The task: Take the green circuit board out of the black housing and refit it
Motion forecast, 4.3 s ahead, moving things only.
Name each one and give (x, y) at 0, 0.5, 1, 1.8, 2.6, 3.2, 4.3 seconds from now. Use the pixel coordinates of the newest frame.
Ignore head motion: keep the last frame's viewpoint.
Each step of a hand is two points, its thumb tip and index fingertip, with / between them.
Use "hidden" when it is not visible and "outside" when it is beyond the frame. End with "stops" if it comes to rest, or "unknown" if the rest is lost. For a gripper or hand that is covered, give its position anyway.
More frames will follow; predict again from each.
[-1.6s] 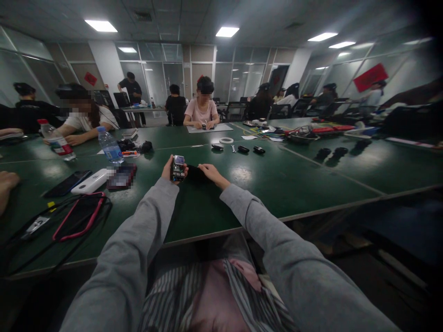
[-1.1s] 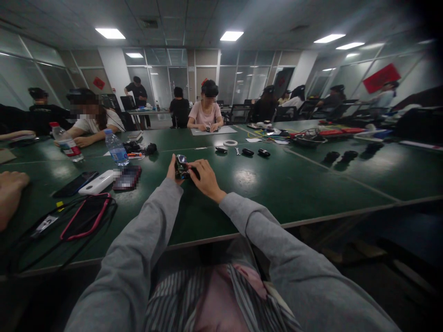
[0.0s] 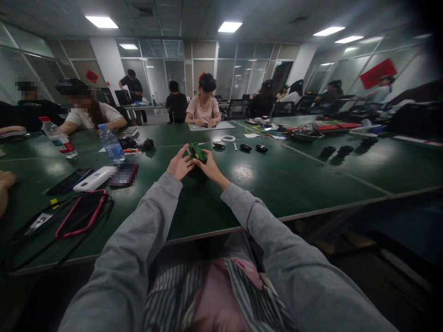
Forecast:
green circuit board: (197, 153) (201, 151) (198, 162) (296, 158) (292, 163) (240, 151) (181, 165)
black plastic housing: (197, 172) (197, 172) (193, 173) (286, 165) (285, 166) (237, 152) (188, 173)
left hand: (185, 148)/(190, 144) (176, 147)/(182, 146) (166, 159)/(171, 159) (169, 162)/(172, 161) (170, 161)/(173, 161) (174, 159)/(177, 160) (185, 159)/(187, 158)
right hand: (194, 160)/(202, 150) (199, 157)/(206, 147) (199, 170)/(199, 155) (291, 161)/(303, 153) (288, 164)/(295, 159) (238, 156)/(241, 150) (185, 169)/(187, 166)

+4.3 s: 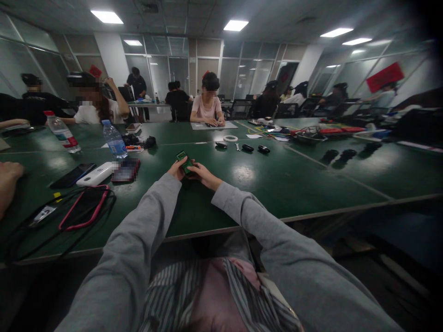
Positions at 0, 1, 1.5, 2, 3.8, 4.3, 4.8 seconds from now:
green circuit board: (184, 163) (185, 168) (182, 166) (180, 164) (194, 150) (195, 153) (193, 158)
black plastic housing: (191, 172) (190, 166) (196, 159) (197, 159) (193, 170) stops
right hand: (188, 167)/(190, 165) (187, 169)/(190, 159) (196, 159)/(199, 154) (200, 157)/(201, 158) (194, 159)/(198, 144) (196, 160)/(197, 146) (195, 163)/(193, 152)

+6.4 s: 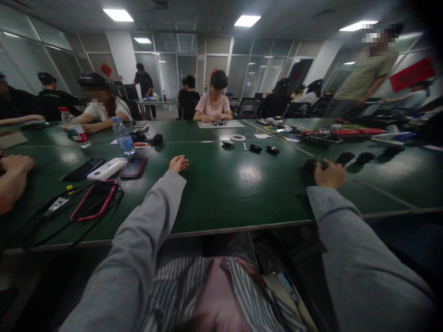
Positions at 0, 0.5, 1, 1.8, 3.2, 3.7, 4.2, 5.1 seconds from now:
green circuit board: (321, 165) (320, 166) (292, 157) (190, 160) (191, 165) (187, 162) (189, 162) (187, 156)
black plastic housing: (311, 168) (310, 169) (290, 158) (194, 168) (201, 159) (207, 158) (205, 161) (202, 167)
left hand: (184, 157)/(185, 156) (184, 157)/(185, 157) (180, 153)/(185, 154) (190, 152)/(192, 152) (186, 149)/(196, 155) (182, 150)/(189, 153) (185, 149)/(195, 151) (181, 145)/(189, 147)
right hand: (318, 165)/(326, 160) (317, 164)/(324, 162) (290, 159)/(299, 153) (198, 162)/(201, 159) (200, 162)/(205, 154) (209, 158)/(209, 154) unknown

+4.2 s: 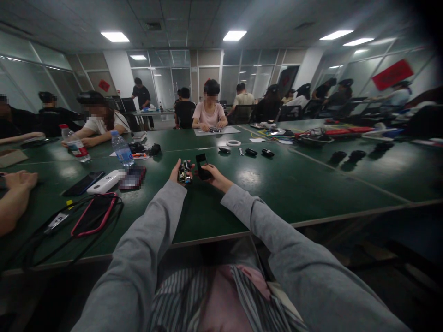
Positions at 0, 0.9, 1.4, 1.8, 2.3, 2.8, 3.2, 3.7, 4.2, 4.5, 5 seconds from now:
green circuit board: (185, 172) (182, 166) (186, 161) (196, 157) (205, 156) (211, 162) (274, 157) (297, 159) stops
black plastic housing: (200, 169) (198, 175) (196, 176) (196, 176) (196, 176) (206, 173) (270, 170) (289, 169) stops
left hand: (180, 159)/(190, 161) (176, 156)/(184, 157) (179, 151)/(185, 153) (187, 150)/(189, 145) (180, 152)/(184, 150) (173, 162)/(175, 161) stops

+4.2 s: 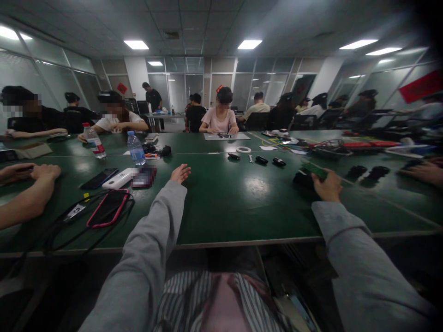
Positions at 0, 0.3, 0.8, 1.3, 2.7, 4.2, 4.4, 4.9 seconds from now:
green circuit board: (316, 172) (314, 171) (313, 172) hidden (306, 178) (278, 159) (239, 154) (203, 173)
black plastic housing: (303, 180) (301, 181) (303, 182) hidden (296, 182) (274, 160) (235, 155) (202, 176)
left hand: (184, 164)/(187, 165) (184, 164)/(187, 165) (185, 165)/(188, 165) (186, 165)/(189, 166) (187, 166)/(189, 166) (194, 166)/(197, 167) (198, 165)/(201, 167) (198, 167)/(200, 168)

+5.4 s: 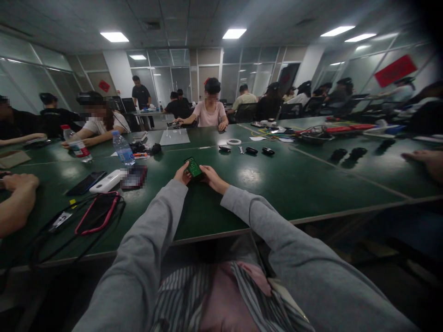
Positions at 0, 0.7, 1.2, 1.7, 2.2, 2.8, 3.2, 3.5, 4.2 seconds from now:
right hand: (200, 166)/(201, 167) (196, 172)/(197, 168) (196, 175)/(197, 168) (196, 174)/(197, 168) (194, 177)/(197, 165) (196, 172)/(197, 166) (196, 176)/(197, 166) stops

